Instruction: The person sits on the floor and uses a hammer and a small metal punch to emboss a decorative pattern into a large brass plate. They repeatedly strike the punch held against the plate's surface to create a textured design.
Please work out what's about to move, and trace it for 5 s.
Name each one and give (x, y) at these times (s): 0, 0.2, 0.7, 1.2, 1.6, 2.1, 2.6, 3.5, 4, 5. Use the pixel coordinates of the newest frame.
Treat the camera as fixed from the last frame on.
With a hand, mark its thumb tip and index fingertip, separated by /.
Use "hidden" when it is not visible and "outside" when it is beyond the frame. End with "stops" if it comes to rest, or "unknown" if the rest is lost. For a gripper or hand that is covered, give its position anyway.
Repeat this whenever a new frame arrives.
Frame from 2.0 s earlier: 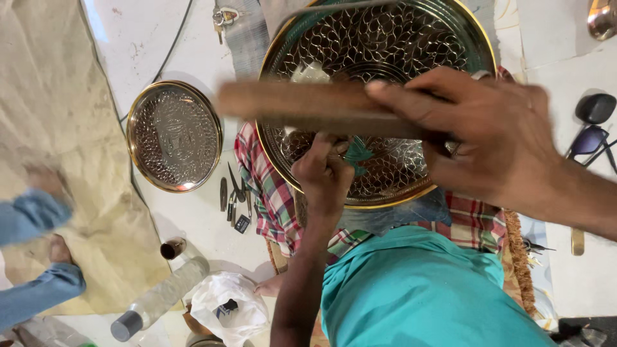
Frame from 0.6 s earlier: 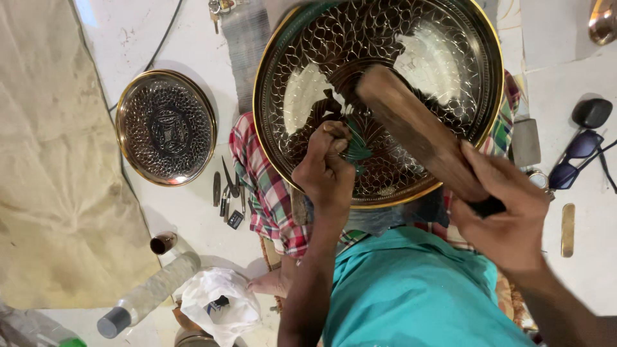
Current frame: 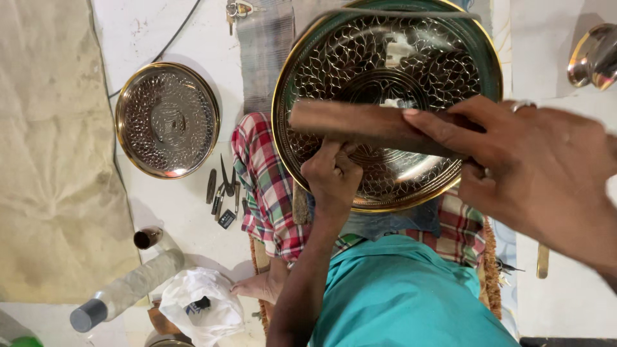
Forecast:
wooden mallet stick: (386, 128) (432, 121) (457, 125) (383, 121) (345, 92) (408, 135) (451, 164) (382, 117) (406, 129) (529, 171)
small metal punch: (349, 148) (369, 135) (365, 136) (348, 149) (349, 144) (356, 142) (362, 140) (356, 148) (362, 147) (238, 155)
left hand: (343, 150)/(348, 127) (351, 147)/(372, 120) (349, 150)/(367, 125) (339, 153)/(340, 127) (344, 153)/(351, 135) (348, 154)/(365, 133) (350, 149)/(368, 127) (353, 159)/(358, 129) (356, 156)/(363, 131) (252, 154)/(237, 147)
right hand: (472, 164)/(424, 110) (459, 180)/(473, 127) (475, 185)/(478, 128) (476, 167)/(423, 105) (438, 137)/(388, 67) (491, 175)/(459, 131) (463, 216)/(479, 166) (451, 160)/(426, 106) (477, 174)/(452, 128) (460, 200)/(469, 196)

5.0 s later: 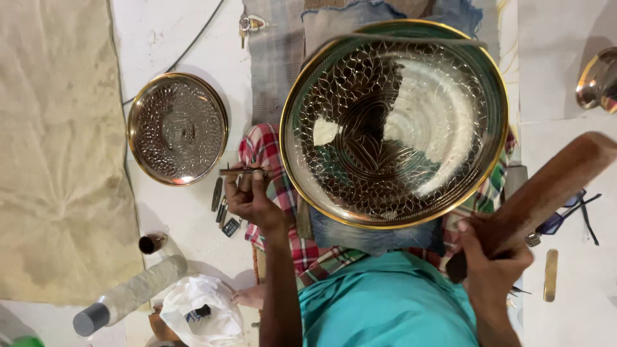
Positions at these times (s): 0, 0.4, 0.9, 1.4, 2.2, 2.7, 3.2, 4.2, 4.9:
wooden mallet stick: (535, 200) (473, 182) (581, 114) (474, 235) (459, 233) (485, 211) (427, 147) (452, 195) (477, 237)
large engraved brass plate: (393, 123) (391, 130) (399, 137) (403, 129) stops
small metal punch: (243, 172) (235, 208) (330, 176) (399, 169) (399, 175) (398, 169) (368, 155) (387, 165) (406, 174)
left hand: (257, 170)/(243, 164) (249, 206)/(238, 201) (336, 175)/(340, 174) (368, 165)/(411, 164) (364, 164)/(415, 171) (363, 159)/(408, 163) (358, 158)/(370, 151) (366, 160)/(403, 159) (374, 165)/(419, 169)
right hand: (465, 226)/(474, 221) (438, 221)/(451, 214) (506, 173)/(521, 159) (454, 267)/(490, 239) (445, 270)/(475, 242) (460, 252)/(487, 220) (488, 205)/(468, 145) (477, 250)/(492, 205) (452, 267)/(483, 240)

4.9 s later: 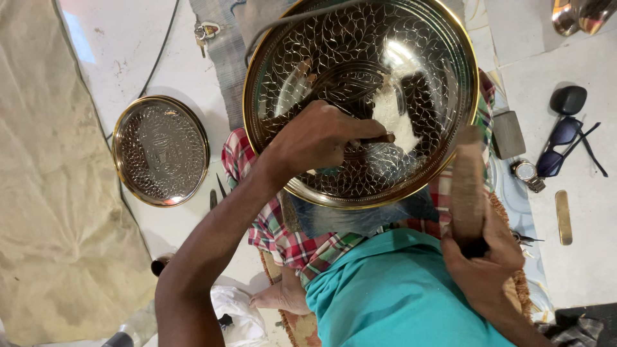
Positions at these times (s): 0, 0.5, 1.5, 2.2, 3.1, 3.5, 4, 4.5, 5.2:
wooden mallet stick: (468, 191) (449, 186) (395, 99) (396, 118) (461, 184) (440, 178) (443, 178) (422, 102) (376, 104)
small metal punch: (376, 140) (381, 140) (334, 128) (348, 136) (384, 138) (385, 136) (384, 137) (351, 128) (344, 139)
left hand: (342, 139)/(387, 132) (349, 131)/(391, 134) (329, 135)/(337, 128) (337, 136)/(355, 119) (351, 134)/(397, 131) (364, 130)/(402, 129) (355, 128)/(401, 129) (336, 140)/(350, 117) (334, 136)/(345, 125)
right hand: (447, 228)/(474, 192) (449, 225)/(471, 191) (485, 135)/(433, 81) (480, 154)/(443, 111) (444, 219)/(468, 183) (447, 224)/(466, 185) (449, 217)/(468, 183) (500, 150)/(470, 88) (475, 128)/(410, 80)

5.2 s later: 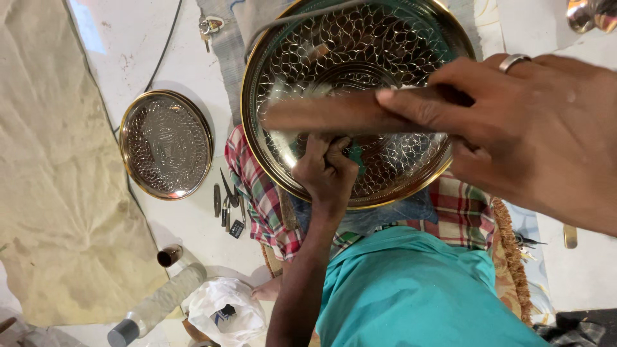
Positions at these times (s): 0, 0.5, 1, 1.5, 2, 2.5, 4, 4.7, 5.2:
wooden mallet stick: (366, 112) (408, 117) (465, 186) (465, 185) (466, 189) (445, 179) (405, 120) (443, 187) (473, 187)
small metal punch: (337, 143) (356, 133) (385, 145) (386, 138) (385, 138) (388, 139) (361, 138) (387, 149) (397, 141)
left hand: (327, 140)/(338, 129) (340, 140)/(361, 128) (353, 144)/(400, 138) (350, 135)/(397, 126) (355, 133)/(399, 129) (360, 127)/(406, 127) (356, 139)/(372, 126) (360, 141)/(399, 140) (362, 135)/(406, 134)
right hand: (465, 139)/(400, 88) (479, 161)/(462, 114) (451, 219)/(471, 188) (449, 219)/(484, 191) (455, 226)/(484, 197) (452, 217)/(474, 185) (477, 152)/(450, 111) (450, 229)/(468, 195) (456, 220)/(493, 192)

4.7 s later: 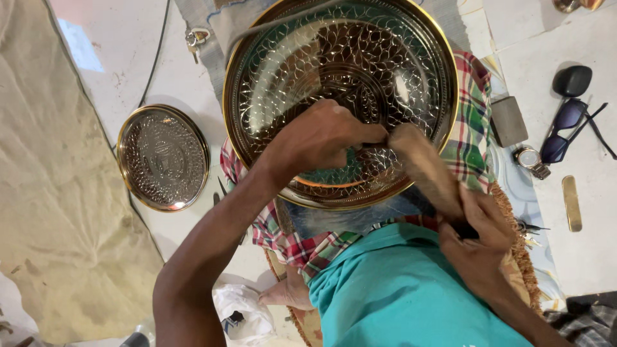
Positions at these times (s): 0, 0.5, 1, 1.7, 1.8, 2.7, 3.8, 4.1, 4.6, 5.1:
wooden mallet stick: (434, 179) (465, 177) (450, 176) (432, 116) (415, 105) (372, 87) (475, 168) (441, 166) (454, 171) (411, 100)
small metal punch: (373, 145) (382, 136) (380, 132) (350, 128) (344, 131) (348, 127) (387, 131) (383, 137) (385, 133) (346, 129)
left hand: (346, 139)/(384, 135) (346, 133)/(389, 128) (348, 127)/(390, 123) (333, 136)/(353, 110) (328, 135)/(341, 113) (333, 142)/(345, 121) (351, 130)/(391, 125) (354, 134)/(394, 131) (350, 126)/(396, 124) (341, 129)/(349, 123)
right hand: (445, 221)/(460, 185) (450, 212)/(484, 181) (451, 220)/(472, 181) (485, 170)/(484, 104) (497, 159)/(460, 102) (463, 139)/(419, 84) (454, 212)/(483, 173) (460, 213)/(477, 170) (460, 208)/(488, 175) (495, 145)/(457, 84)

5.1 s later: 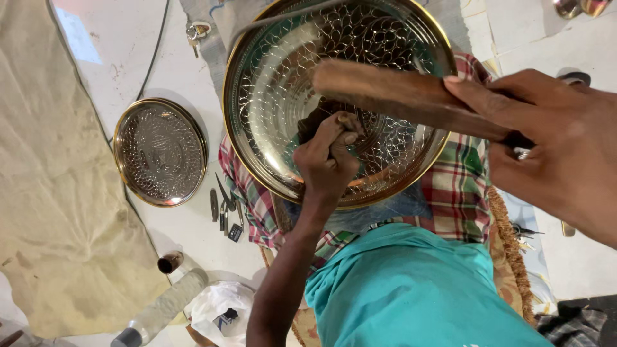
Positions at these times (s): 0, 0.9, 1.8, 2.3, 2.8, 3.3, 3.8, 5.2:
wooden mallet stick: (415, 101) (440, 156) (482, 167) (485, 181) (490, 174) (477, 159) (494, 132) (487, 100)
small metal punch: (348, 128) (384, 135) (397, 130) (400, 139) (192, 148) (216, 204) (206, 178) (264, 119)
left hand: (343, 128)/(351, 123) (356, 132)/(397, 129) (362, 132)/(405, 122) (363, 139)/(417, 130) (216, 153)/(199, 142) (228, 201)/(221, 196) (215, 175)/(201, 164) (264, 123)/(261, 102)
right hand: (498, 149)/(461, 87) (460, 207)/(468, 182) (457, 208)/(487, 176) (458, 207)/(483, 179) (450, 208)/(461, 208) (440, 192)/(445, 183) (435, 167)/(440, 156) (442, 151)/(452, 143)

